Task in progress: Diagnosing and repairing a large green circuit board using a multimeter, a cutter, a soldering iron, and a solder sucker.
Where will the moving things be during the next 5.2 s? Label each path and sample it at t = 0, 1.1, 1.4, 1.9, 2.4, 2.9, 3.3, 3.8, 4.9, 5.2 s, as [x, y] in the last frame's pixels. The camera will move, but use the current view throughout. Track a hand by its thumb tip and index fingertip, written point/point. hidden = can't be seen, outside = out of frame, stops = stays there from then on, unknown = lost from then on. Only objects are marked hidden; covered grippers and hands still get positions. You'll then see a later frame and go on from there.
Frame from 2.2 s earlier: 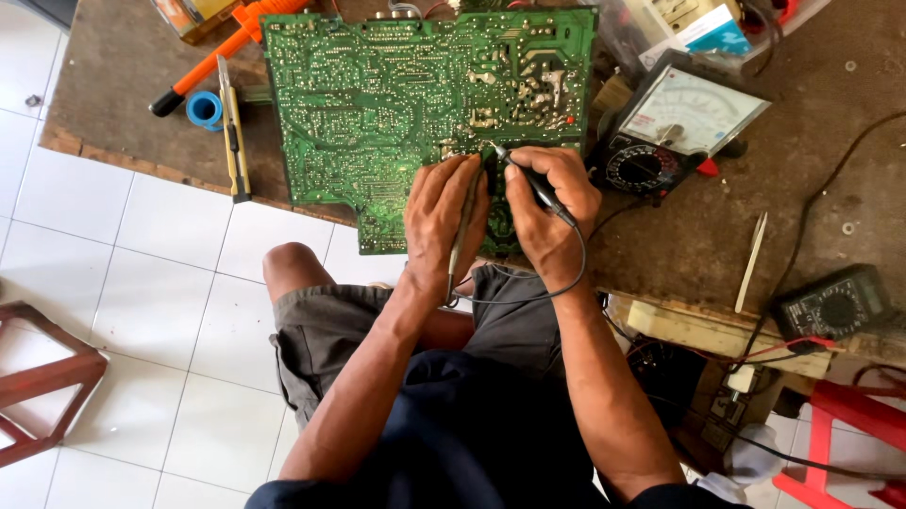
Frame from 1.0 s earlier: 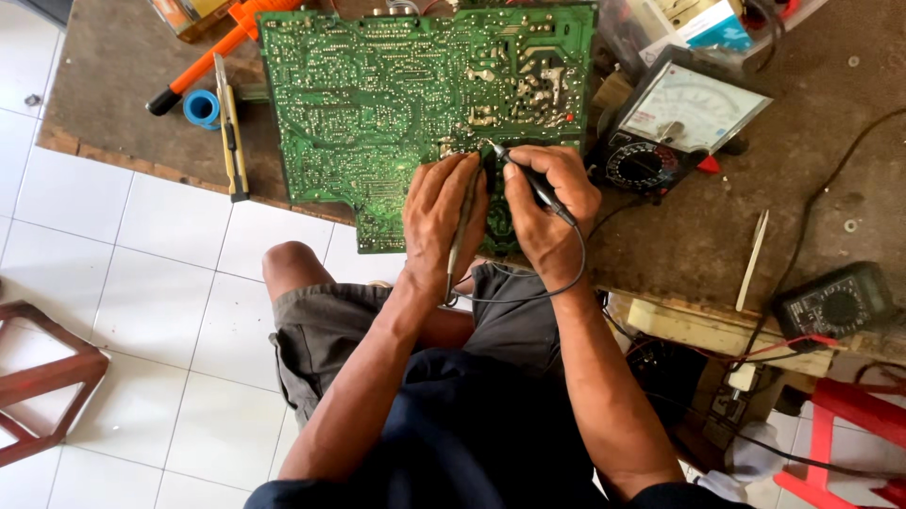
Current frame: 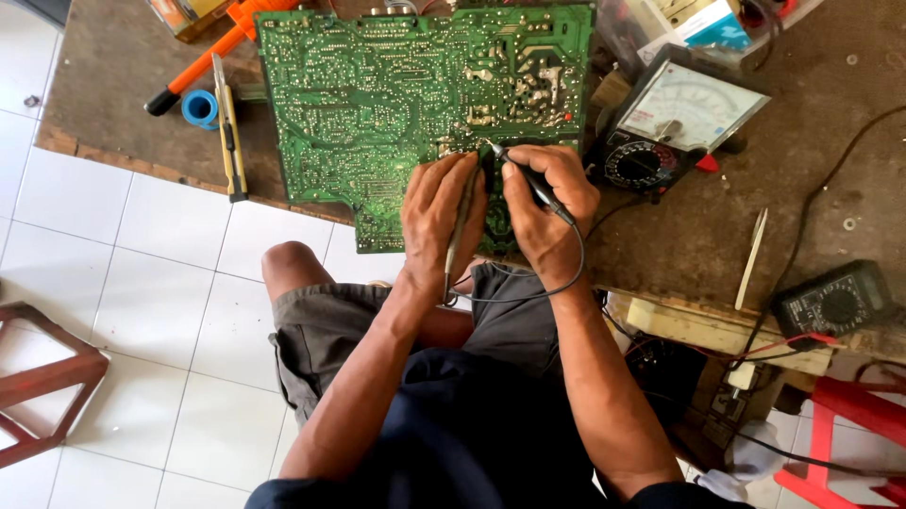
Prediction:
black multimeter probe: [538, 185] [538, 186] [539, 186] [539, 185] [539, 186] [540, 186] [540, 186] [489, 229] [461, 204] [464, 202]
grey multimeter probe: [459, 226] [458, 225] [458, 225] [458, 225] [457, 226] [457, 226] [457, 226] [470, 266] [553, 188] [548, 199]
left hand: [482, 171]/[478, 158] [484, 172]/[479, 157] [485, 172]/[480, 158] [484, 173]/[479, 157] [484, 172]/[479, 158] [484, 173]/[479, 157] [484, 173]/[479, 158] [470, 202]/[462, 155] [488, 177]/[476, 149] [484, 177]/[477, 152]
right hand: [510, 160]/[514, 153] [509, 159]/[514, 152] [511, 157]/[514, 151] [510, 158]/[514, 153] [510, 159]/[514, 155] [510, 160]/[515, 153] [513, 158]/[518, 153] [480, 212]/[467, 189] [530, 163]/[525, 138] [519, 170]/[524, 156]

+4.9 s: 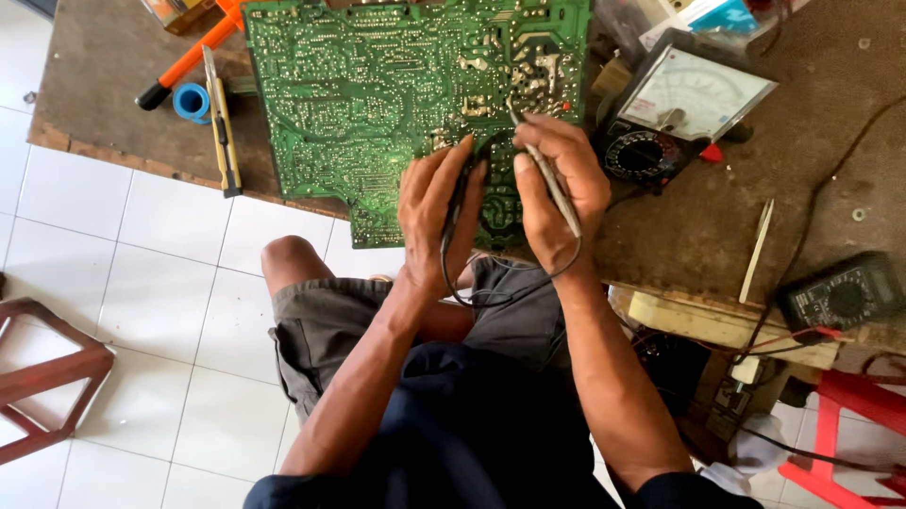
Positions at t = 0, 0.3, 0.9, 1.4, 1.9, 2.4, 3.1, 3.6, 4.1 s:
black multimeter probe: [457, 198] [461, 195] [462, 197] [462, 197] [463, 196] [463, 196] [464, 197] [449, 198] [479, 253]
grey multimeter probe: [551, 181] [546, 192] [549, 195] [549, 195] [550, 196] [550, 196] [549, 197] [509, 214] [481, 237]
left hand: [485, 169]/[473, 141] [481, 170]/[474, 144] [481, 167]/[473, 146] [481, 167]/[475, 149] [480, 167]/[475, 147] [480, 168]/[474, 147] [479, 165]/[476, 147] [470, 181]/[454, 141] [469, 222]/[486, 209]
right hand: [527, 155]/[522, 129] [517, 162]/[522, 148] [518, 159]/[518, 150] [516, 161]/[517, 152] [516, 160]/[518, 154] [517, 160]/[517, 151] [516, 161]/[516, 154] [501, 185]/[497, 156] [459, 228]/[487, 175]

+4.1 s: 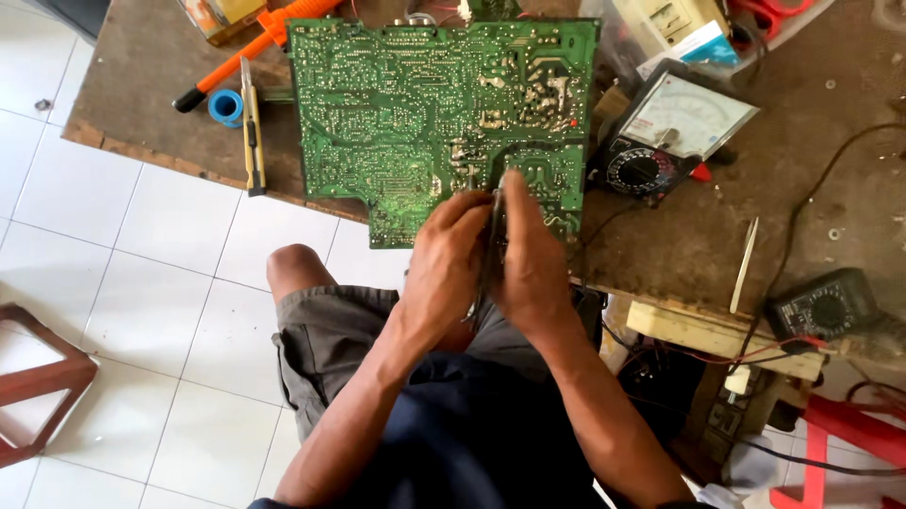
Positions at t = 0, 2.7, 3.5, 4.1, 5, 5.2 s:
black multimeter probe: [490, 254] [689, 254] stops
grey multimeter probe: [498, 233] [696, 224] stops
yellow utility cutter: [252, 130] [420, 193] [440, 192] stops
left hand: [485, 222]/[500, 211] [410, 218]/[411, 186] [433, 212]/[444, 185] [432, 209]/[442, 181] [422, 202]/[436, 180] [426, 203]/[440, 180]
right hand: [474, 228]/[504, 178] [837, 365]/[856, 343] [551, 249]/[569, 231] [550, 244]/[566, 226] stops

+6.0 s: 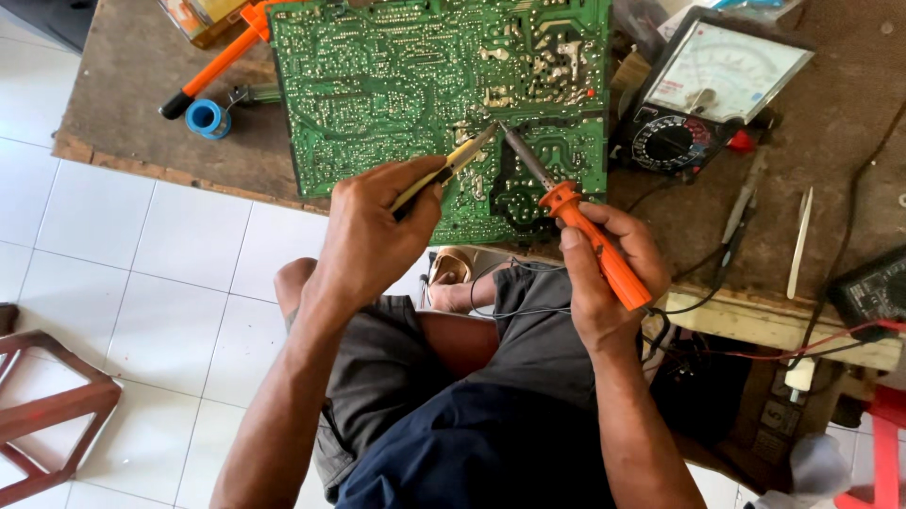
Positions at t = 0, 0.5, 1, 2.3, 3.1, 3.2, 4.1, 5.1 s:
yellow utility cutter: [444, 171] [448, 173] [450, 176] [451, 179] [453, 175] [456, 176] [332, 143] [280, 178]
orange soldering iron: [575, 216] [575, 217] [573, 217] [577, 216] [577, 214] [577, 214] [614, 206] [628, 231]
orange solder sucker with black cap: [248, 35] [248, 35] [248, 35] [248, 35] [248, 35] [248, 35] [248, 35] [254, 13]
left hand: [429, 187]/[448, 163] [437, 195]/[454, 167] [447, 199]/[462, 171] [446, 200]/[452, 169] [446, 197]/[456, 169] [449, 200]/[460, 169] [337, 180]/[327, 144] [226, 73]/[215, 39]
right hand: [575, 231]/[594, 209] [570, 231]/[588, 209] [571, 232]/[588, 211] [575, 231]/[593, 212] [578, 227]/[593, 208] [578, 228]/[592, 208] [618, 223]/[629, 200] [636, 253]/[650, 224]

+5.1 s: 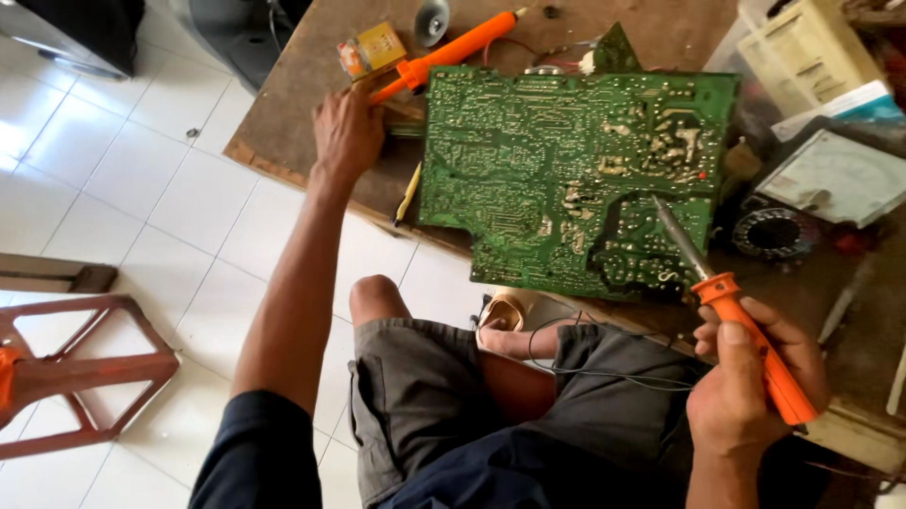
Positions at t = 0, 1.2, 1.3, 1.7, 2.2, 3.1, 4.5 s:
orange soldering iron: [729, 308] [749, 309] [744, 304] [763, 328] [703, 333] [704, 304] [666, 300]
orange solder sucker with black cap: [418, 71] [356, 377] [389, 414] [424, 446] [517, 435] [544, 440] [546, 420]
left hand: [372, 111]/[370, 84] [287, 411]/[325, 405] [345, 479]/[364, 440] [399, 478]/[402, 475] [526, 465]/[508, 403] [548, 476]/[516, 430] [572, 460]/[528, 409]
right hand: [737, 331]/[751, 306] [759, 335]/[772, 305] [752, 334]/[768, 305] [771, 363]/[788, 328] [701, 368]/[721, 332] [710, 347]/[720, 302] [676, 334]/[676, 298]

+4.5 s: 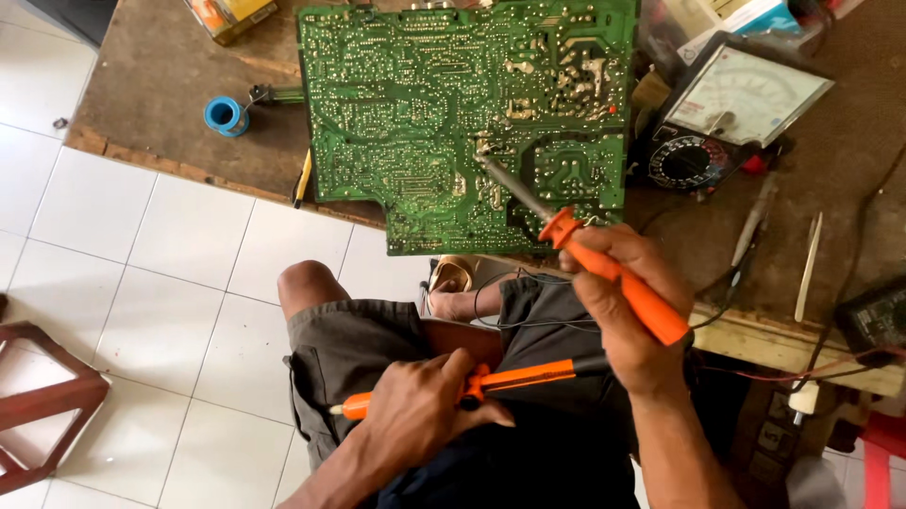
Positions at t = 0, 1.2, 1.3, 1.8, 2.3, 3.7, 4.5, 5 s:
orange soldering iron: [578, 243] [632, 203] [629, 204] [626, 205] [621, 209] [640, 206] [587, 232] [605, 228]
orange solder sucker with black cap: [476, 385] [393, 90] [410, 65] [467, 20] outside [327, 243] [348, 254] [350, 256]
left hand: [511, 416]/[464, 373] [366, 130]/[439, 72] [384, 95]/[449, 44] [445, 38]/outside outside [383, 226]/[374, 234] [393, 249]/[372, 239] [392, 249]/[373, 237]
right hand: [589, 278]/[588, 240] [646, 214]/[640, 195] [645, 215]/[640, 195] [639, 215]/[635, 196] [636, 224]/[634, 202] [655, 222]/[659, 199] [582, 248]/[600, 230] [594, 247]/[616, 223]

